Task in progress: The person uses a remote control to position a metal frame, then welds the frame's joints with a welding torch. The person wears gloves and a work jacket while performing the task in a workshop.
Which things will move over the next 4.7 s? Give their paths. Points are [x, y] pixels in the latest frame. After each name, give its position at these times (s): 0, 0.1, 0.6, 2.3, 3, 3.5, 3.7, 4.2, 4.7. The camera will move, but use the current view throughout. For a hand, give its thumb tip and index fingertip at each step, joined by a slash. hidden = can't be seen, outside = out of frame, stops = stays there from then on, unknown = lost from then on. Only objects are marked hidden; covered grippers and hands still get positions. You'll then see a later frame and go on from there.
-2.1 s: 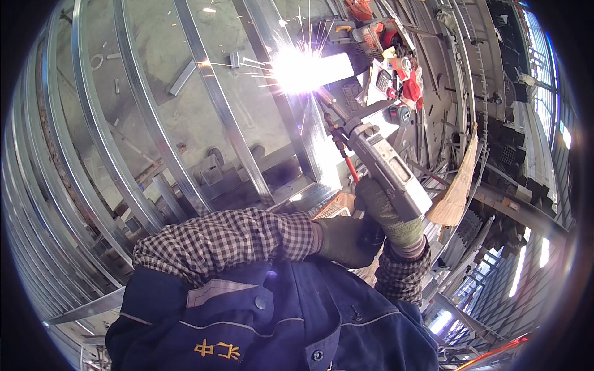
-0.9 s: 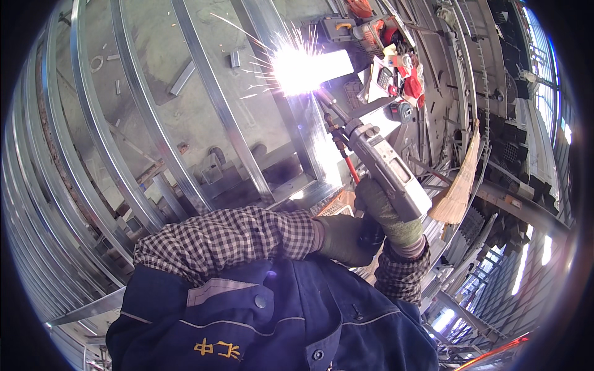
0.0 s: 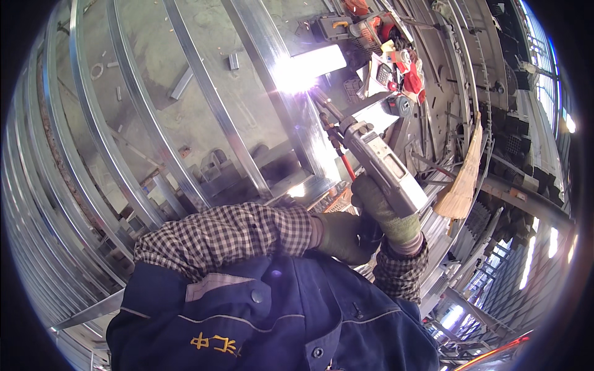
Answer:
handheld welding torch: [379, 164] [378, 162] [374, 163] hidden [159, 249] [154, 248] [153, 250] [152, 232] [155, 224]
black sleeved torch cable: [370, 232] [369, 231] [362, 232] [274, 218] [277, 268] [286, 265] [284, 267] stops
left hand: [365, 259]/[365, 250] [365, 257]/[368, 249] [358, 258]/[358, 250] [238, 238]/[232, 234] [238, 266]/[237, 258] [255, 265]/[248, 255] [253, 266]/[247, 257] [249, 268]/[245, 260] [247, 268]/[244, 259]
right hand: [359, 190]/[359, 175] [357, 190]/[357, 173] [352, 183]/[354, 161] [480, 252]/[430, 201] [190, 278]/[167, 240] [176, 270]/[176, 248] [173, 275]/[173, 247] [185, 262]/[167, 231] [189, 257]/[173, 223]

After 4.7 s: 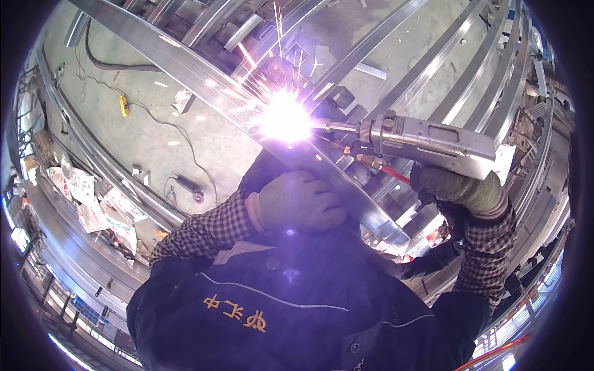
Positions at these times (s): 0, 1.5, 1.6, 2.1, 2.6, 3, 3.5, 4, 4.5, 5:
handheld welding torch: [429, 144] [441, 183] [438, 184] [439, 180] [441, 180] [441, 181] [442, 183] [448, 183] [454, 193] [453, 194]
black sleeved torch cable: [357, 247] [363, 251] [365, 252] [368, 248] [369, 247] [369, 248] [371, 248] [371, 249] [394, 248] [391, 248]
left hand: [322, 216]/[339, 210] [334, 232]/[349, 221] [337, 234]/[352, 223] [343, 230]/[356, 220] [345, 232]/[355, 221] [345, 228]/[356, 220] [347, 225]/[357, 220] [347, 223]/[359, 219] [374, 228]/[384, 224] [373, 230]/[383, 224]
right hand: [421, 184]/[415, 153] [436, 213]/[432, 186] [433, 215]/[430, 189] [432, 211]/[426, 185] [434, 210]/[428, 185] [435, 210]/[430, 183] [433, 213]/[434, 185] [443, 212]/[436, 191] [448, 220]/[446, 198] [449, 219]/[442, 194]

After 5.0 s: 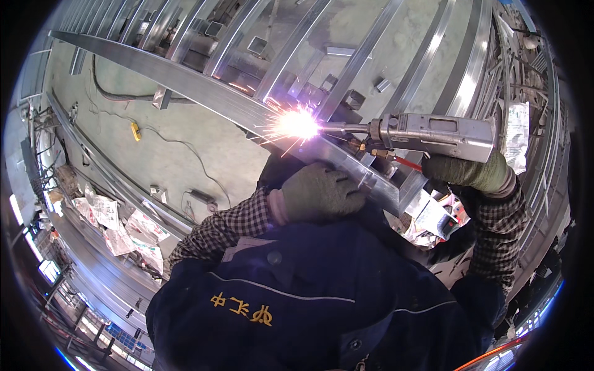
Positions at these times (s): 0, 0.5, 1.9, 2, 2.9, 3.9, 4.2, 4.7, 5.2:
handheld welding torch: [431, 134] [429, 136] [449, 154] [451, 159] [456, 182] [456, 187] [454, 192] [462, 223] [450, 259]
black sleeved torch cable: [375, 224] [374, 223] [375, 228] [377, 231] [386, 241] [388, 243] [387, 243] [369, 258] [361, 269]
left hand: [348, 204]/[359, 195] [347, 202]/[350, 200] [350, 209]/[362, 202] [355, 212]/[367, 207] [362, 216]/[374, 214] [364, 219]/[372, 215] [365, 217]/[372, 215] [344, 226]/[362, 224] [341, 241]/[361, 237]
right hand: [433, 167]/[419, 140] [432, 170]/[416, 137] [447, 181]/[438, 165] [450, 191]/[443, 174] [451, 214]/[448, 184] [450, 222]/[451, 191] [448, 224]/[452, 190] [453, 247]/[459, 226] [429, 282]/[446, 253]

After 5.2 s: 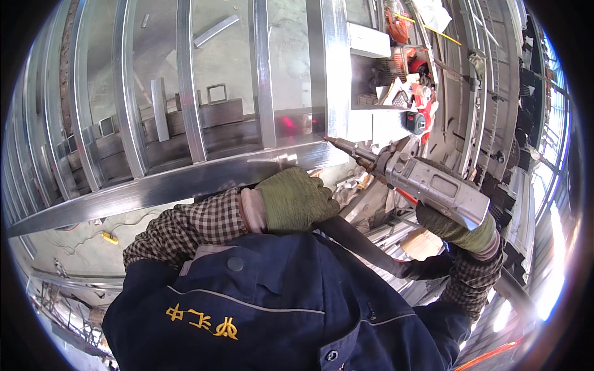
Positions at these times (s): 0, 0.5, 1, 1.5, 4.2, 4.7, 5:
left hand: [312, 224]/[328, 206] [308, 222]/[324, 209] [308, 223]/[322, 212] [313, 227]/[319, 222] [325, 249]/[327, 229] stops
right hand: [418, 218]/[420, 181] [420, 225]/[422, 189] [422, 219]/[426, 184] [420, 213]/[424, 182] [420, 213]/[424, 192] unknown

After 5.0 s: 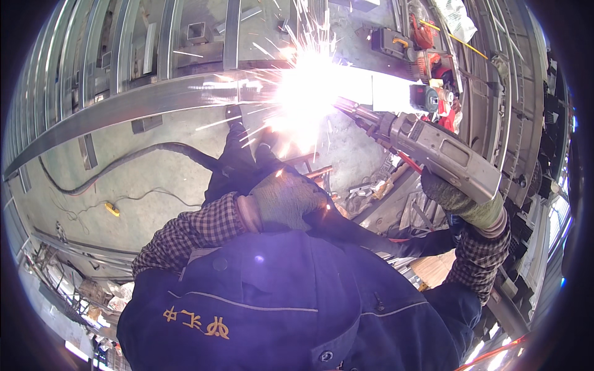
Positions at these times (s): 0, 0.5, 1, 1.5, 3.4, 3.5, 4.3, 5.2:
handheld welding torch: [435, 151] [435, 155] [433, 165] [439, 174] [430, 152] [430, 153] [431, 159] [433, 166]
black sleeved torch cable: [339, 228] [338, 229] [331, 229] [323, 232] [319, 228] [319, 228] [321, 231] [325, 234]
left hand: [306, 231]/[317, 205] [306, 232]/[316, 206] [303, 232]/[313, 209] [295, 235]/[307, 214] [295, 231]/[303, 212] [296, 231]/[304, 212] [299, 232]/[303, 214] [303, 233]/[304, 217]

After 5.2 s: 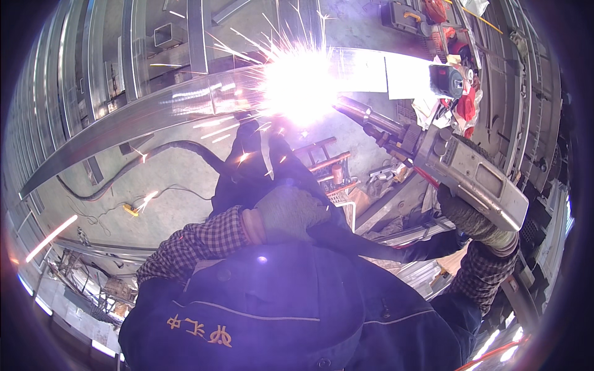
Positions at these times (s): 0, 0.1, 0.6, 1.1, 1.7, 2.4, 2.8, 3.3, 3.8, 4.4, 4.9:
handheld welding torch: [459, 169] [459, 170] [453, 172] [461, 159] [463, 163] [463, 168] [461, 170] [436, 184] [356, 195] [61, 169] [33, 108]
black sleeved torch cable: [336, 239] [336, 240] [339, 240] [335, 238] [333, 238] [338, 236] [340, 236] [341, 238] [284, 239] [160, 228] [100, 192]
left hand: [312, 240]/[314, 221] [313, 240]/[314, 221] [314, 239]/[323, 219] [308, 241]/[320, 218] [308, 241]/[318, 216] [315, 239]/[321, 217] [318, 239]/[323, 218] [318, 242]/[327, 218] [262, 243]/[269, 220] [150, 236]/[145, 214] [104, 208]/[95, 183]
right hand: [443, 201]/[448, 165] [443, 202]/[449, 167] [445, 212]/[449, 177] [451, 194]/[452, 166] [444, 202]/[453, 162] [445, 199]/[451, 175] [448, 198]/[454, 178] [430, 211]/[426, 173] [354, 240]/[346, 172] [81, 210]/[62, 161] [30, 131]/[42, 106]

